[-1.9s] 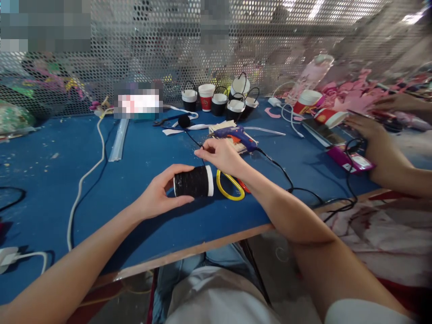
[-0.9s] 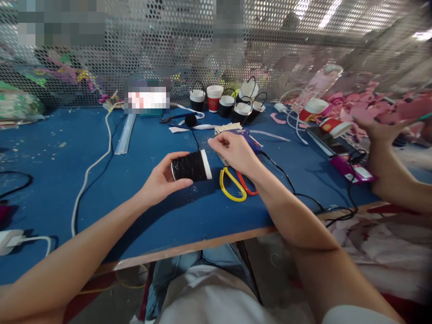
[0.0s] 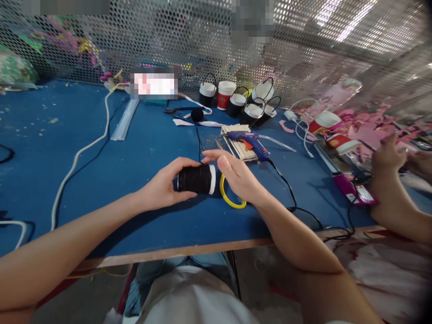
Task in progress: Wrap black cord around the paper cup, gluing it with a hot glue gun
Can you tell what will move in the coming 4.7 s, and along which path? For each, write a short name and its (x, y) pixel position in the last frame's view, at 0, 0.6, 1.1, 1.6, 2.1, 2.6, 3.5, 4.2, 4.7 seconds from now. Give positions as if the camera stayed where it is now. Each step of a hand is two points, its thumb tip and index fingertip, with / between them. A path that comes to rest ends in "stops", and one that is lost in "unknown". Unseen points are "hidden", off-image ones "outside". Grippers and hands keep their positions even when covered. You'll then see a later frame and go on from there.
paper cup wrapped in black cord: (196, 179) (195, 176) (193, 171) (189, 163) (188, 161) (188, 162) (189, 162) (187, 161) (190, 164)
blue hot glue gun: (248, 140) (248, 140) (247, 137) (245, 142) (242, 155) (240, 157) (242, 159) (240, 163) (243, 159)
black cord: (200, 151) (194, 136) stops
left hand: (196, 194)/(199, 166) (197, 193)/(200, 162) (194, 177)/(197, 158) (189, 176)/(194, 155) (189, 174)/(192, 152) (187, 174)/(193, 155) (189, 174)/(192, 153) (188, 172)/(187, 149) (189, 175)/(194, 155)
right hand: (218, 158)/(202, 154) (258, 131)/(255, 138) (252, 148)/(255, 142) (238, 157)/(240, 157) (230, 165)/(231, 164) (228, 166)/(231, 165) (232, 169)/(233, 167) stops

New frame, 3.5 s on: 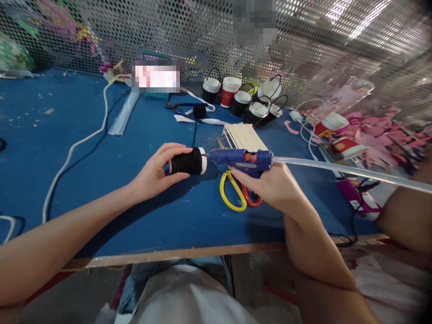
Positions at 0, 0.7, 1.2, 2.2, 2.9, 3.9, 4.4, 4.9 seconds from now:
blue hot glue gun: (245, 160) (243, 165) (246, 160) (246, 159) (244, 165) (241, 158) (251, 139) (247, 137)
left hand: (189, 174)/(192, 152) (187, 171)/(187, 148) (188, 175)/(194, 154) (189, 177)/(197, 158) (189, 173)/(190, 150) (188, 179)/(197, 162) (188, 175)/(192, 152) (189, 176)/(193, 153)
right hand: (233, 170)/(234, 168) (233, 174)/(235, 173) (234, 171)/(235, 170) (234, 169)/(233, 166) (234, 174)/(237, 175) (233, 168)/(234, 166) (243, 151)/(247, 145) (249, 141)/(255, 144)

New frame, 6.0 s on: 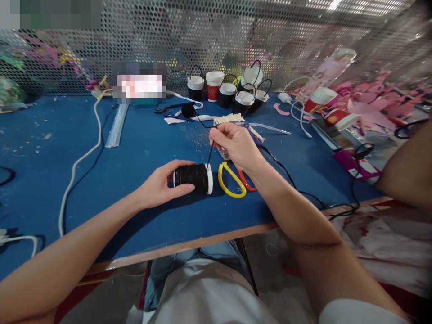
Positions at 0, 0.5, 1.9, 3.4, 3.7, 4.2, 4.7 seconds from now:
paper cup wrapped in black cord: (194, 179) (197, 184) (197, 174) (197, 187) (192, 178) (188, 169) (186, 167)
blue hot glue gun: (247, 132) (247, 132) (247, 132) (247, 132) (247, 132) (239, 128) (238, 118)
black cord: (211, 149) (209, 152) (203, 147) (191, 151) (186, 133) stops
left hand: (195, 187)/(196, 166) (196, 198)/(199, 172) (193, 190)/(200, 168) (200, 202)/(203, 171) (197, 191)/(198, 164) (195, 181)/(190, 156) (191, 180)/(191, 155)
right hand: (209, 129)/(214, 140) (202, 137)/(212, 146) (202, 142)/(210, 149) (200, 150)/(191, 163) (241, 123)/(240, 126) (246, 140)/(248, 141) (241, 139)/(243, 133)

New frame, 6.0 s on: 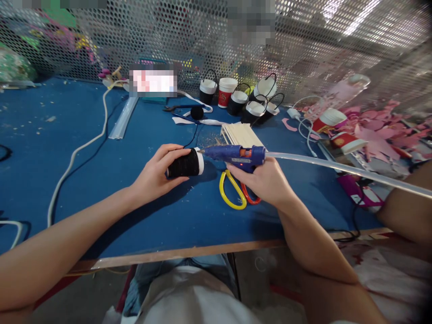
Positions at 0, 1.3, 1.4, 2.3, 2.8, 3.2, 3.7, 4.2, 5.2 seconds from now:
right hand: (230, 165)/(229, 162) (230, 173)/(236, 175) (231, 173)/(236, 176) (232, 168)/(231, 161) (231, 174)/(236, 176) (232, 173)/(235, 173) (232, 169)/(231, 164) (232, 170)/(232, 168) (234, 170)/(234, 170)

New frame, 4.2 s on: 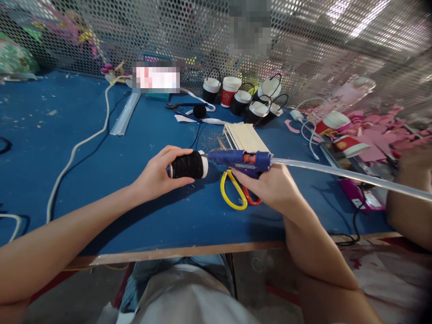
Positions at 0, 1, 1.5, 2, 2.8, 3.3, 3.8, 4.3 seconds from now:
paper cup wrapped in black cord: (189, 166) (188, 164) (193, 169) (188, 161) (196, 174) (196, 176) (197, 186) (199, 185)
blue hot glue gun: (244, 161) (246, 161) (242, 159) (257, 127) (255, 141) stops
black cord: (197, 135) (197, 135) (197, 135) (197, 135) (201, 145) (210, 151) (221, 159) (216, 158)
left hand: (192, 180)/(193, 153) (192, 179)/(192, 152) (192, 182)/(199, 161) (192, 171)/(190, 148) (195, 189)/(196, 155) (196, 189)/(193, 162) (198, 193)/(198, 174) (199, 199)/(199, 172)
right hand: (234, 170)/(234, 167) (236, 170)/(236, 170) (233, 168)/(232, 160) (252, 138)/(258, 146) (209, 152)/(210, 167) (210, 153)/(211, 156) (222, 145)/(225, 150) (213, 152)/(218, 155)

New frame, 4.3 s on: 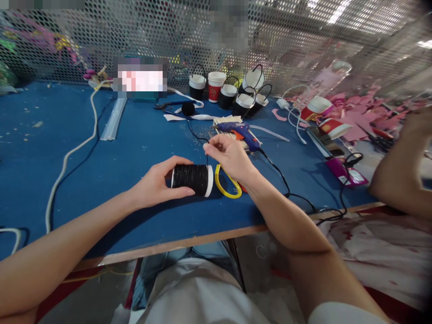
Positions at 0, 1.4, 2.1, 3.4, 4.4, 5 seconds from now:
paper cup wrapped in black cord: (193, 179) (194, 174) (182, 167) (192, 186) (185, 170) (181, 162)
blue hot glue gun: (242, 132) (242, 132) (242, 132) (242, 132) (239, 129) (235, 136)
black cord: (207, 152) (204, 150) (192, 154) (186, 144) (188, 134) (188, 134)
left hand: (194, 191)/(192, 167) (191, 189)/(194, 166) (189, 182)/(187, 147) (195, 201)/(201, 169) (190, 182)/(189, 157) (184, 175)/(186, 152)
right hand: (203, 146)/(208, 149) (200, 153)/(205, 154) (198, 166)/(200, 171) (200, 133)/(179, 155) (246, 139)/(244, 134) (229, 151)/(231, 153)

